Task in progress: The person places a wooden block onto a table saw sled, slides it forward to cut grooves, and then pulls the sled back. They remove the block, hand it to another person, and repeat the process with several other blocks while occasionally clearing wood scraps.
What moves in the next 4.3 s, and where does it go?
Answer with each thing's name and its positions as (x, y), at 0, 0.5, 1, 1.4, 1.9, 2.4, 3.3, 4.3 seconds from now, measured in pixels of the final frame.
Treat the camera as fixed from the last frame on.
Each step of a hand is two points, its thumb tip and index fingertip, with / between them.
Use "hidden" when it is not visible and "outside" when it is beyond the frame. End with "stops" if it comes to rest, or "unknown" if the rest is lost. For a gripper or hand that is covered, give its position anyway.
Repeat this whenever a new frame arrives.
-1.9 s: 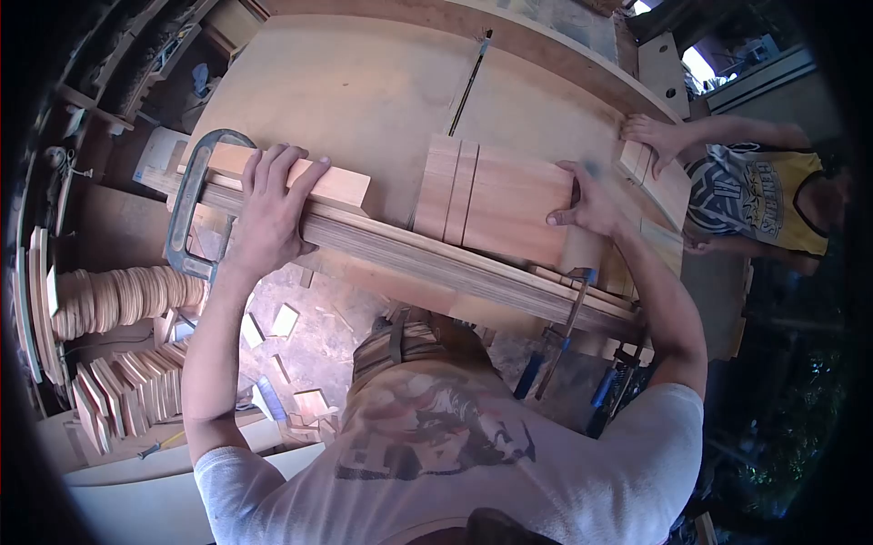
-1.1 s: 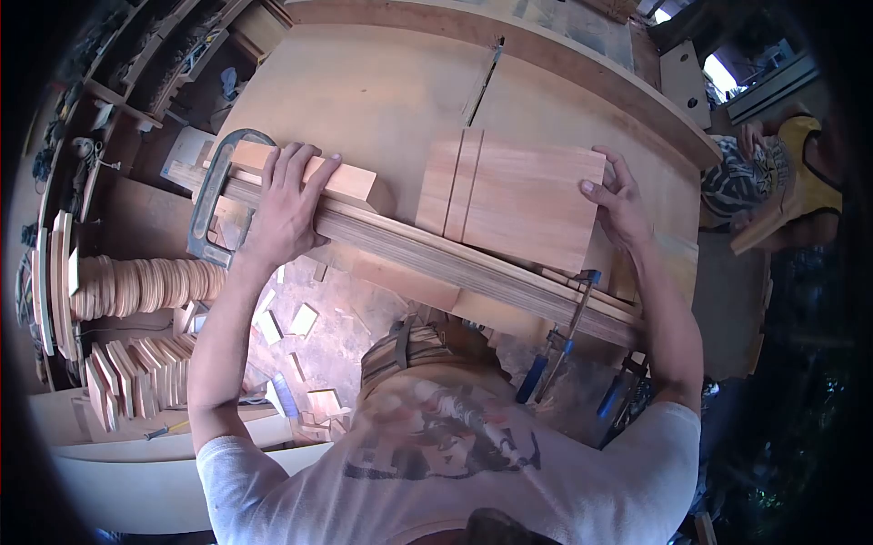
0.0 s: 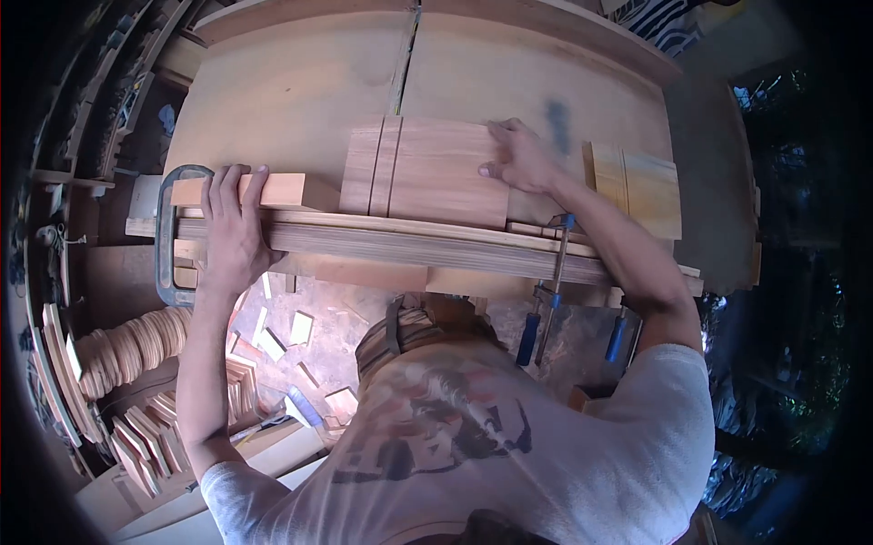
plywood table saw sled: (398, 143) (389, 143) (398, 134) (394, 145) (415, 77) (403, 97) (386, 148) (378, 150)
pinkish grooved wooden block: (426, 174) (423, 173) (431, 169) (429, 173) (449, 89) (437, 118) (423, 176) (419, 179)
left hand: (276, 244)/(262, 162) (274, 248)/(261, 166) (275, 247)/(278, 165) (271, 240)/(273, 162) (290, 147)/(302, 55) (273, 190)/(277, 97) (287, 249)/(268, 164) (263, 265)/(251, 167)
right hand: (478, 174)/(485, 126) (463, 284)/(451, 208) (480, 263)/(472, 217) (475, 273)/(458, 214) (482, 172)/(474, 126) (472, 216)/(457, 145) (417, 216)/(424, 187) (446, 274)/(442, 226)

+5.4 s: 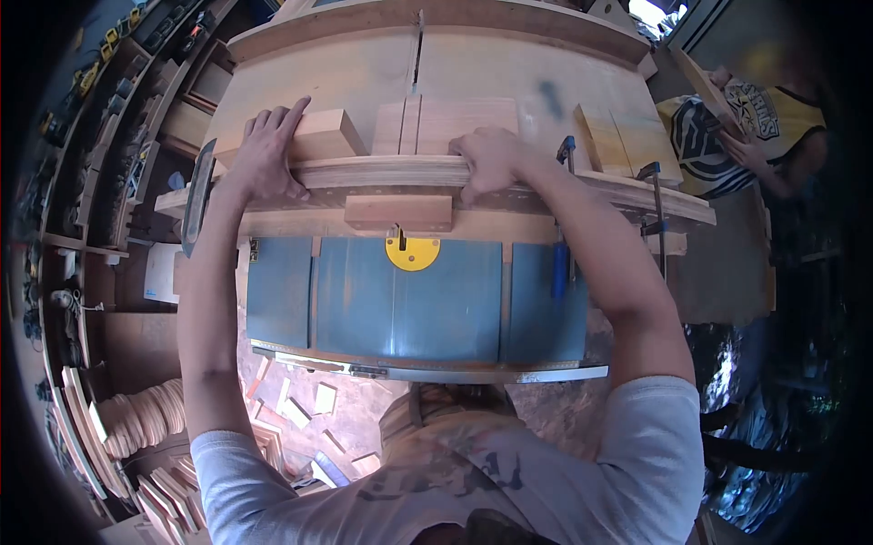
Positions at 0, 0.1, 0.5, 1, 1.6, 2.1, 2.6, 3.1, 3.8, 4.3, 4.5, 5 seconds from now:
plywood table saw sled: (413, 112) (416, 90) (416, 94) (398, 275) (433, 278) (445, 239) (441, 238) (436, 251) (397, 266) (394, 278) (393, 271) (393, 266)
pinkish grooved wooden block: (445, 127) (446, 105) (447, 112) (440, 300) (451, 324) (615, 149) (647, 125) hidden hidden hidden hidden hidden
pale yellow-grey grooved wooden block: (625, 143) (625, 143) (625, 143) (625, 143) (625, 143) (625, 143) (625, 143) (642, 278) (504, 269) (460, 276) (459, 279) (463, 289)
left hand: (296, 193)/(306, 97) (299, 164)/(313, 80) (303, 171)/(306, 93) (288, 369)/(269, 304) (290, 382)/(271, 311) (295, 379)/(273, 304) (292, 378)/(273, 308) stops
right hand: (477, 197)/(465, 162) (477, 171)/(464, 142) (473, 181)/(462, 147) (457, 395)/(455, 333) (486, 343)/(499, 285) (654, 166)/(662, 131) (689, 145)/(697, 117) (653, 260)/(664, 232) (518, 263)/(549, 199) (499, 284)/(520, 217) (504, 291)/(521, 220) (526, 267)/(528, 217)

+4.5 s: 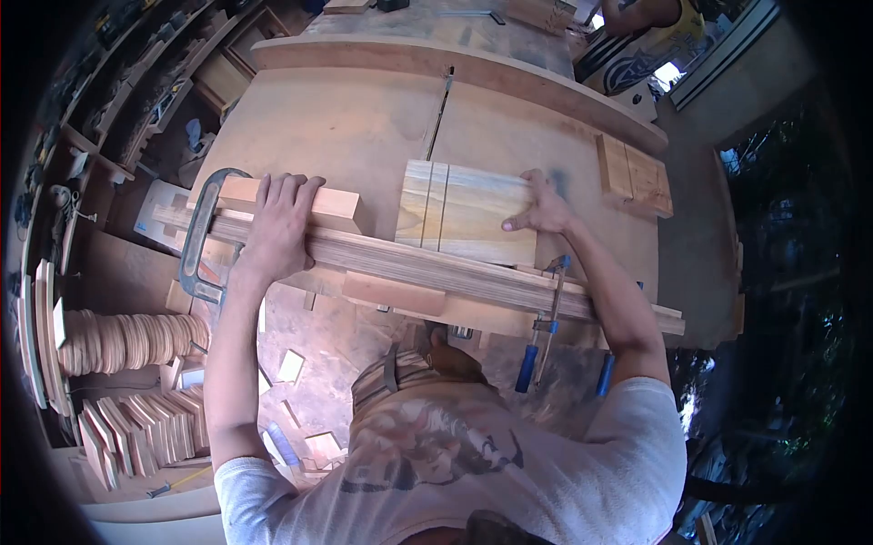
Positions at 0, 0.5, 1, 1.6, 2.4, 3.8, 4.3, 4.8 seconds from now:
plywood table saw sled: (430, 169) (429, 168) (426, 171) (436, 177) (418, 192) (458, 91) (464, 73) (446, 131)
pale yellow-grey grooved wooden block: (468, 213) (475, 207) (452, 197) (457, 212) (441, 224) (477, 102) (482, 86) (468, 161)
left hand: (303, 253)/(318, 181) (302, 254)/(319, 181) (301, 256)/(319, 180) (302, 261)/(320, 181) (297, 270)/(313, 186) (346, 131)/(376, 61) (361, 106)/(382, 50) (324, 206)/(343, 130)
right hand: (504, 228)/(523, 180) (528, 198)/(531, 168) (523, 183)/(516, 163) (508, 199)/(500, 180) (471, 251)/(481, 204) (501, 169)/(486, 145) (500, 141)/(488, 122) (483, 245)/(476, 210)

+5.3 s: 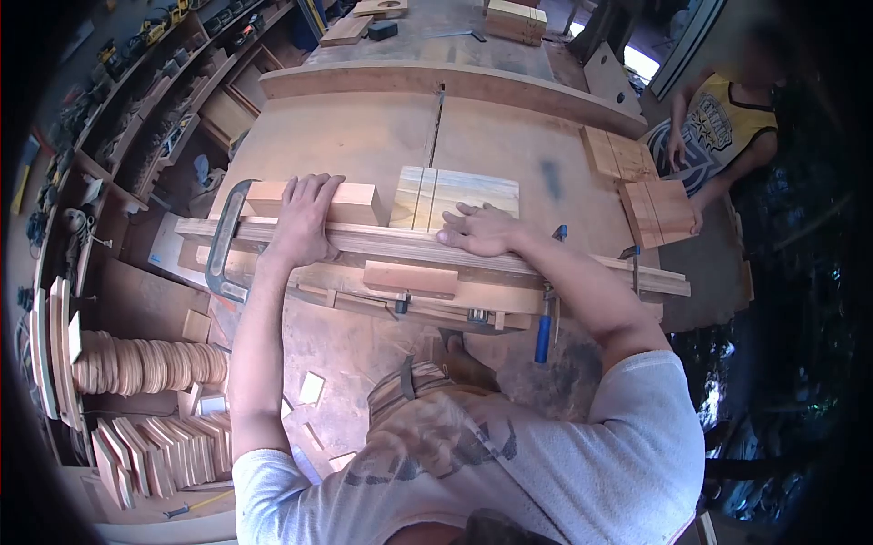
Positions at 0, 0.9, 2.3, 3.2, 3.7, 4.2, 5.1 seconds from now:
plywood table saw sled: (432, 174) (432, 181) (438, 148) (430, 192) stops
pale yellow-grey grooved wooden block: (456, 202) (454, 198) (470, 161) (441, 235) (590, 165) (603, 158) hidden
reddish grooved wooden block: (657, 213) (657, 213) (657, 213) (657, 213) (657, 213) (657, 213) (580, 229)
left hand: (330, 249)/(340, 178) (329, 250)/(346, 168) (344, 196)/(362, 130) (327, 271)/(335, 194) (335, 303)/(300, 282) (385, 370)/(386, 377) (401, 341)/(390, 315)
right hand: (437, 241)/(446, 221) (493, 269)/(480, 227) (484, 223)/(490, 199) (501, 263)/(501, 233) (624, 205)/(634, 183) (633, 186)/(640, 166) (592, 228)/(613, 188)

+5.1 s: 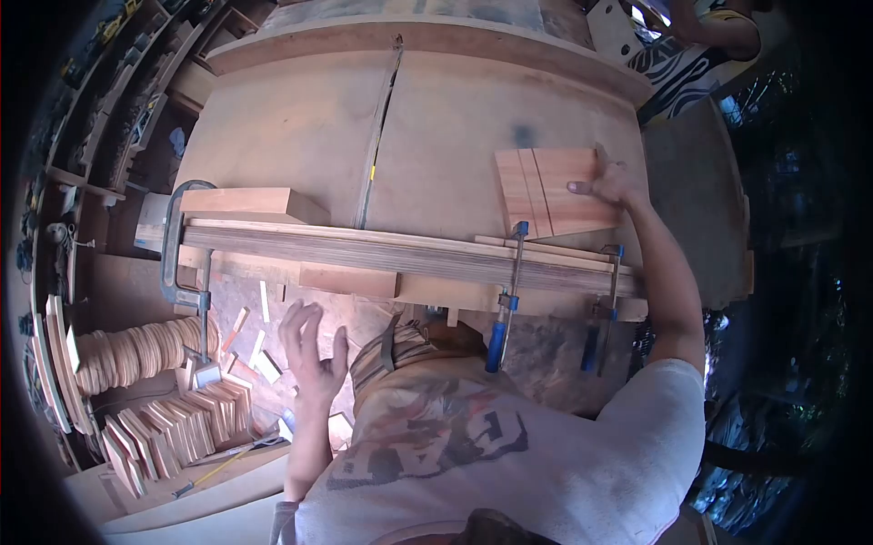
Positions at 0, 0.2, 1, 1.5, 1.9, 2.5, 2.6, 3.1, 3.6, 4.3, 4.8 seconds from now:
plywood table saw sled: (379, 157) (379, 151) (355, 172) (372, 165) (372, 165) (351, 169) (353, 166) (380, 93) (399, 43) (393, 72) (359, 165)
reddish grooved wooden block: (557, 191) (515, 171) (390, 208) (395, 205) (397, 204) (381, 204) (385, 201) (402, 118) (417, 50) (412, 87) (379, 206)
left hand: (339, 330)/(320, 306) (419, 279)/(409, 235) (316, 319)/(295, 281) (310, 192)/(295, 203) (327, 216)/(319, 196) (256, 285)/(234, 206) (253, 276)/(241, 200) (266, 185)/(273, 107) (292, 100)/(309, 32) (280, 144)/(286, 71) (253, 265)/(240, 194)
right hand: (570, 190)/(598, 144) (526, 173)/(555, 127) (425, 206)/(458, 161) (438, 219)/(461, 169) (423, 222)/(447, 184) (434, 299)/(413, 244) (434, 296)/(415, 244) (443, 195)/(428, 150) (450, 106)/(440, 83) (443, 153)/(431, 121) (376, 251)/(394, 224)

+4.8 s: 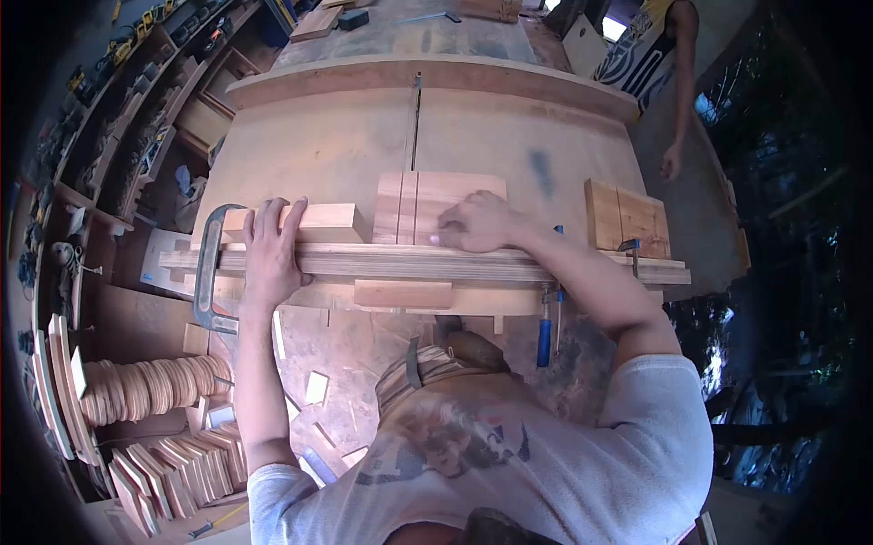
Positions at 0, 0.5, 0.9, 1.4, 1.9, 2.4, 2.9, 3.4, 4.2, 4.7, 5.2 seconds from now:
plywood table saw sled: (415, 177) (412, 175) (406, 170) (417, 159) (426, 154) (438, 109) (424, 147) (416, 184) (445, 175) (428, 175) (426, 171)
reddish grooved wooden block: (441, 210) (442, 206) (438, 202) (446, 194) (451, 175) (457, 122) (449, 174) (445, 209) (620, 119) (641, 71) hidden
orange-brown knotty wooden block: (628, 219) (628, 219) (628, 219) (628, 219) (628, 219) (628, 219) (628, 219) (628, 219) (628, 219) (628, 219) (548, 193)
left hand: (306, 276)/(302, 200) (304, 274)/(302, 198) (305, 269)/(301, 193) (306, 259)/(308, 181) (308, 227)/(317, 150) (326, 163)/(337, 95) (312, 235)/(313, 159) (305, 285)/(300, 209) (308, 272)/(303, 195) stops
right hand: (436, 253)/(443, 233) (419, 265)/(424, 228) (462, 278)/(443, 233) (467, 267)/(455, 227) (467, 244)/(457, 205) (472, 180)/(460, 149) (457, 251)/(451, 210) (476, 211)/(492, 173) (654, 138)/(660, 119) (637, 170)/(667, 142) (541, 177)/(560, 154)

